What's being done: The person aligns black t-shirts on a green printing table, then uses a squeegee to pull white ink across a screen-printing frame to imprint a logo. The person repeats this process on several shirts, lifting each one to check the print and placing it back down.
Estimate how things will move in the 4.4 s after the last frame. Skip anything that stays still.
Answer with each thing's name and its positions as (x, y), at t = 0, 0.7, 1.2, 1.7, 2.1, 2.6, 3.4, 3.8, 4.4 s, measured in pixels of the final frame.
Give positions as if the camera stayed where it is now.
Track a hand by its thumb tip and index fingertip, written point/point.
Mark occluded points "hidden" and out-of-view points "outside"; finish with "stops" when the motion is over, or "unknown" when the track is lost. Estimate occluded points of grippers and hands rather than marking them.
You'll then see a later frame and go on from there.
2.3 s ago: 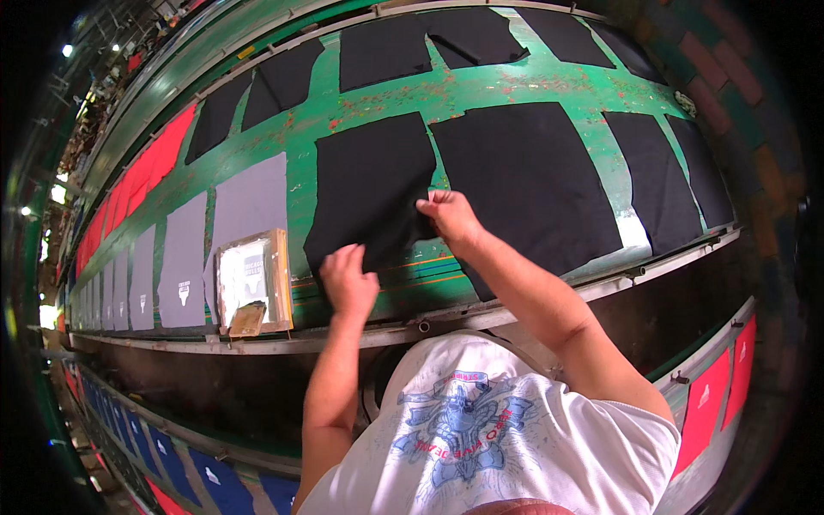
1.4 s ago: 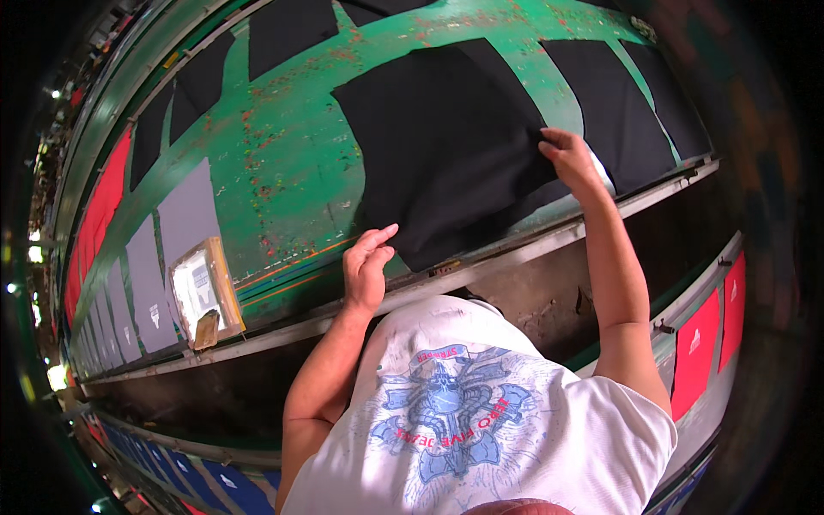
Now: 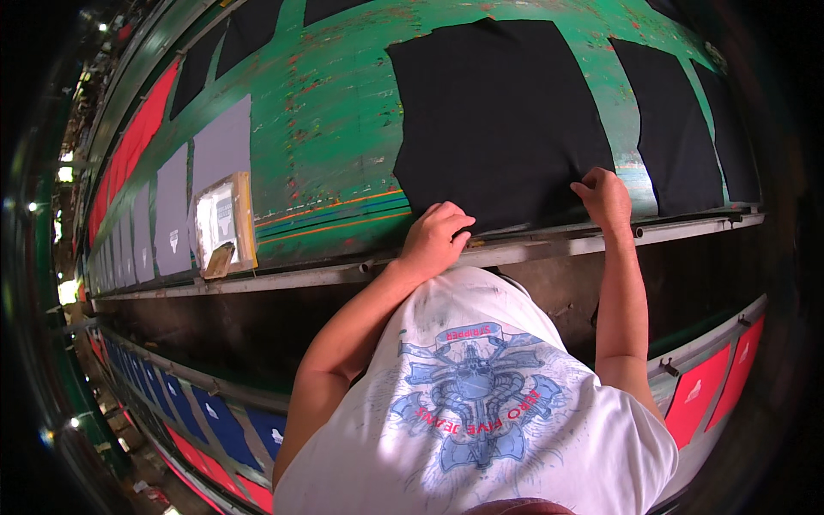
black fabric panel: (496, 126) (391, 48) (346, 101) (323, 59) (345, 134) (345, 150) (345, 158) (343, 153) (341, 146)
left hand: (465, 234)/(471, 221) (239, 151)/(227, 134) (177, 108)/(177, 96) (189, 147)/(187, 117) (287, 209)/(283, 193) (292, 230)/(284, 209) (295, 239)/(286, 220) (311, 223)/(293, 192) (403, 207)/(401, 167)
right hand: (575, 185)/(587, 182) outside outside (367, 13)/(369, 0) (413, 170)/(410, 161) (423, 194)/(418, 186) (422, 212)/(422, 206) (418, 214)/(421, 208) (441, 205)/(444, 197)

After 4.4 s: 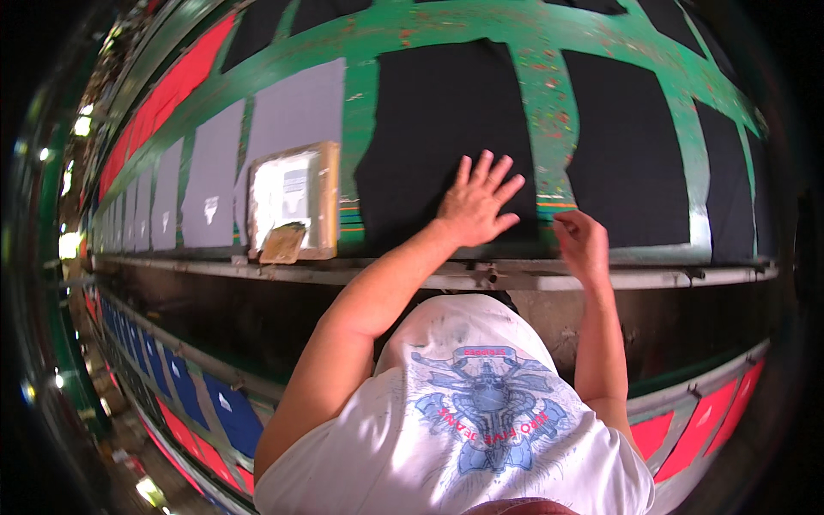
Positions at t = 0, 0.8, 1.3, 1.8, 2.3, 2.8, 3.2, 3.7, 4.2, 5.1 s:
black fabric panel: (444, 139) (448, 98) stops
wooden screen-printing frame: (292, 201) (305, 208) (312, 199) (307, 177) (446, 182) (463, 188) (467, 187) (477, 186) (473, 189) (470, 189)
wooden squeegee: (283, 243) (283, 243) (288, 248) (297, 233) (449, 237) (468, 243) (471, 241) (469, 230) (473, 241) (460, 198)
left hand: (516, 218)/(519, 178) (278, 215)/(268, 201) (276, 217)/(266, 203) (264, 208)/(253, 192) (394, 201)/(380, 173) (408, 205)/(393, 177) (416, 205)/(400, 177) (427, 206)/(413, 178) (426, 208)/(419, 178) (414, 203)/(413, 185)
right hand: (555, 224)/(556, 216) (299, 144)/(316, 130) (297, 129)/(329, 124) (356, 186)/(364, 171) (526, 217)/(518, 208) (534, 239)/(532, 218) (531, 242)/(536, 217) (493, 245)/(477, 227) (506, 257)/(482, 233) (480, 216)/(460, 195)

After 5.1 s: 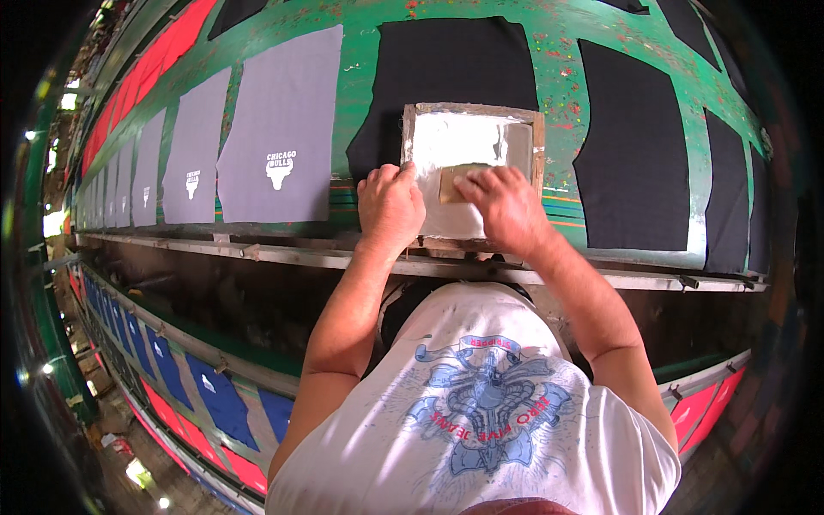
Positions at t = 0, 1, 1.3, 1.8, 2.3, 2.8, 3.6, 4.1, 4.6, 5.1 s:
black fabric panel: (633, 148) (633, 148) (633, 148) (633, 148) (633, 148) (640, 157) (677, 109) (626, 151) (627, 163) (636, 161)
wooden squeegee: (463, 184) (457, 228) (457, 232) (473, 233) stops
left hand: (411, 185)/(411, 166) (405, 187)/(405, 164) (405, 186)/(405, 165) (405, 186)/(402, 159) (564, 245)/(556, 219) (579, 213)/(570, 217) (628, 75)/(624, 71) (552, 191)/(546, 169) (549, 215)/(546, 185) (564, 215)/(567, 171)
right hand: (481, 204)/(462, 180) (475, 255)/(457, 229) (466, 273)/(457, 234) (518, 259)/(511, 246) (682, 243)/(690, 248) (675, 218)/(673, 219) (733, 150)/(728, 149) (667, 214)/(665, 207) (664, 231)/(663, 221) (661, 238)/(665, 225)

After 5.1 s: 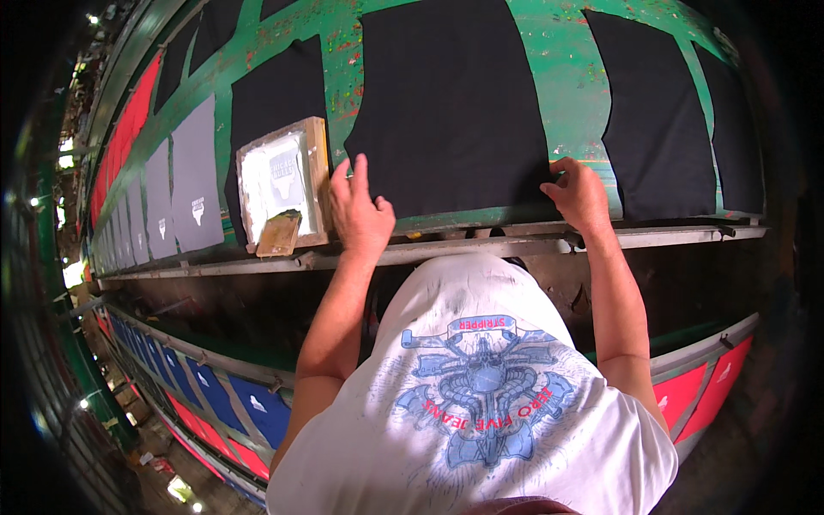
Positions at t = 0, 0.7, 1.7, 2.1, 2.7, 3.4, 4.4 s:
black fabric panel: (448, 109) (448, 99) (273, 87) stops
wooden screen-printing frame: (283, 185) (283, 185) (313, 179) (299, 171) (291, 167) (291, 169) (306, 166)
wooden squeegee: (279, 233) (279, 233) (309, 230) (306, 230) (294, 226) (293, 223) (287, 208)
left hand: (383, 194)/(361, 155) (481, 177)/(473, 136) (273, 200)/(261, 185) (256, 201)/(244, 187) (268, 191)/(252, 170) (272, 188)/(260, 165) (272, 183)/(269, 168)
right hand: (546, 188)/(555, 171) (553, 147)/(553, 132) (281, 116)/(314, 110) (311, 59)/(322, 59) (318, 227)/(327, 191) (308, 231)/(296, 203) (314, 221)/(289, 204)

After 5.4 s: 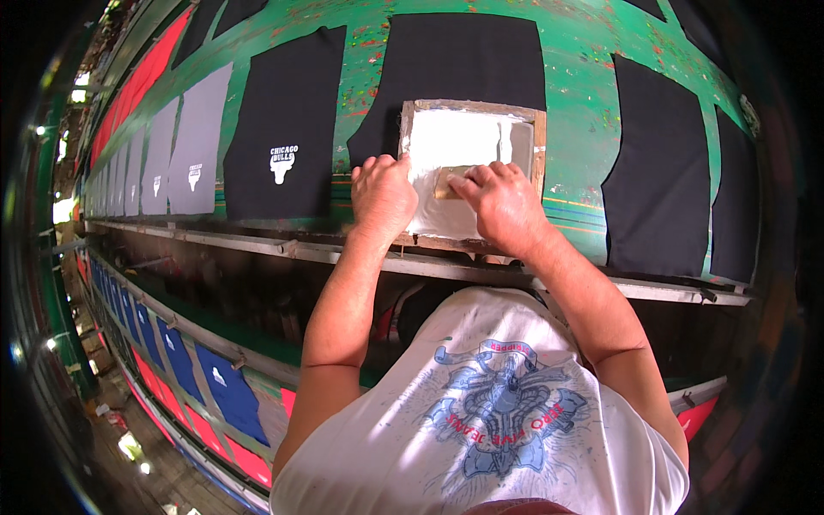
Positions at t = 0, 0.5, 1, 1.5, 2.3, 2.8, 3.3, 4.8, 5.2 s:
black fabric panel: (659, 174) (659, 174) (659, 174) (650, 176) (669, 103) (626, 152) (626, 159) (648, 121) (648, 121)
wooden squeegee: (457, 183) (458, 234) (468, 235) (468, 235) (468, 235) (468, 235) (468, 235) (468, 235) (473, 239)
left hand: (400, 175)/(407, 160) (400, 173)/(406, 160) (553, 268)/(555, 226) (605, 227)/(595, 234) (637, 91)/(628, 80) (577, 211)/(569, 183) (569, 228)/(565, 198) (411, 183)/(397, 160) (417, 191)/(404, 163)
right hand: (483, 203)/(458, 180) (465, 268)/(453, 237) (662, 237)/(665, 236) (681, 251)/(686, 252) (739, 163)/(742, 170) (677, 229)/(674, 223) (679, 242)/(675, 237) (488, 91)/(496, 91) (473, 75)/(498, 91)

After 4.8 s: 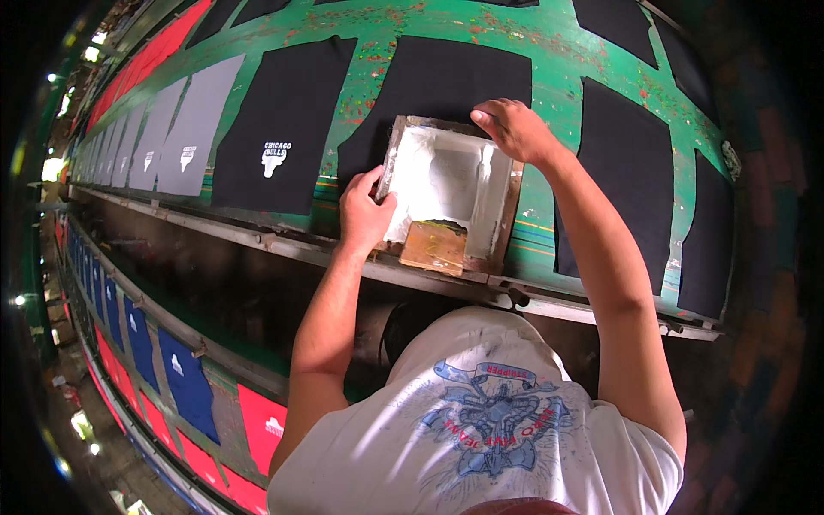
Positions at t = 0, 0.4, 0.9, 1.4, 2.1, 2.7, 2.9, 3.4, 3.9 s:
wooden screen-printing frame: (451, 196) (458, 195) (459, 168) (617, 221) (618, 244) (625, 239) (626, 243) (625, 241) (619, 241)
wooden squeegee: (434, 247) (438, 250) (453, 241) (620, 282) (621, 293) (636, 272) (626, 292) (633, 240) (631, 222)
left hand: (390, 193)/(380, 170) (394, 201)/(385, 174) (391, 185)/(376, 157) (561, 225)/(563, 196) (574, 244)/(564, 210) (593, 243)/(594, 219) (595, 244)/(595, 220) (595, 240)/(593, 221) (591, 241)/(588, 223)
right hand: (469, 114)/(479, 115) (459, 98)/(485, 116) (585, 194)/(573, 174) (658, 298)/(658, 270) (641, 312)/(656, 290) (648, 286)/(641, 270) (640, 310)/(634, 287) (645, 257)/(638, 235) (644, 239)/(633, 220)

